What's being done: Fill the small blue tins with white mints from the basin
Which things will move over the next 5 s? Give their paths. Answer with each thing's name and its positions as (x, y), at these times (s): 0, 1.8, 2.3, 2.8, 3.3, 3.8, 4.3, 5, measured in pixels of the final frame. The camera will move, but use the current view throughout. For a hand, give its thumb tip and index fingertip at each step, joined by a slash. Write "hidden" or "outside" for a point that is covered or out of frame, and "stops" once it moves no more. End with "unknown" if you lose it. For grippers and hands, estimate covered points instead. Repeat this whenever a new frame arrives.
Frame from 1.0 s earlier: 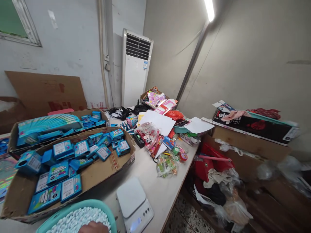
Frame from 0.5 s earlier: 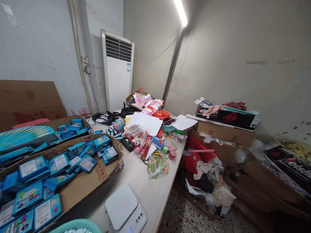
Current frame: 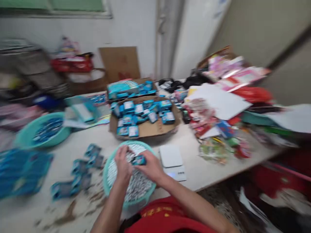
small blue tin: (139, 160) hidden hidden (140, 171) (138, 163) (138, 164) (137, 163) (141, 162)
handful of white mints: hidden hidden (120, 171) (123, 168) (126, 160) (126, 159) (127, 160) hidden
left hand: (124, 145)/(127, 148) (129, 160)/(130, 164) (113, 158)/(119, 162) (116, 153)/(119, 158) (122, 147)/(124, 154) (122, 146)/(125, 150) (124, 145)/(125, 150) (126, 145)/(127, 148)

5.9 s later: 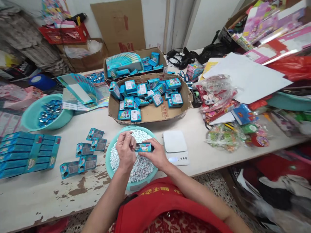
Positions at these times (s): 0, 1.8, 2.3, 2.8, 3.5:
small blue tin: (143, 148) (178, 136) stops
small blue tin: (136, 116) (156, 141) (172, 157) (168, 164) (164, 158)
left hand: (131, 132)/(131, 133) (153, 143)/(152, 124) unknown
right hand: (138, 153)/(142, 144) (169, 148)/(163, 137) (168, 160)/(162, 148) (167, 158)/(162, 148) (162, 153)/(163, 146)

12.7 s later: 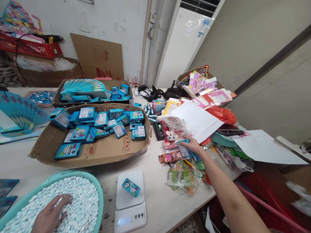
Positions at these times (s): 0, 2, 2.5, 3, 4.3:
small blue tin: (185, 148) (183, 166) (163, 189) stops
right hand: (180, 141)/(182, 137) (178, 157)/(180, 156) (160, 196)/(162, 185) (179, 160)/(176, 156) (176, 150)/(175, 139)

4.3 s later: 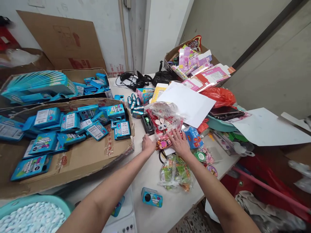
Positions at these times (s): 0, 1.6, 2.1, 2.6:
clear plastic bag of red and white bunny items: (164, 120) (162, 115) (156, 113) (156, 113)
white paper sheets: (189, 104) (185, 103) (207, 119) (175, 124)
left hand: (154, 141)/(149, 134) (163, 131)/(164, 128) (152, 133)/(154, 132) (153, 133)/(153, 132)
right hand: (168, 144)/(166, 132) (190, 113)/(193, 112) (201, 140)/(203, 141) (171, 139)/(172, 137)

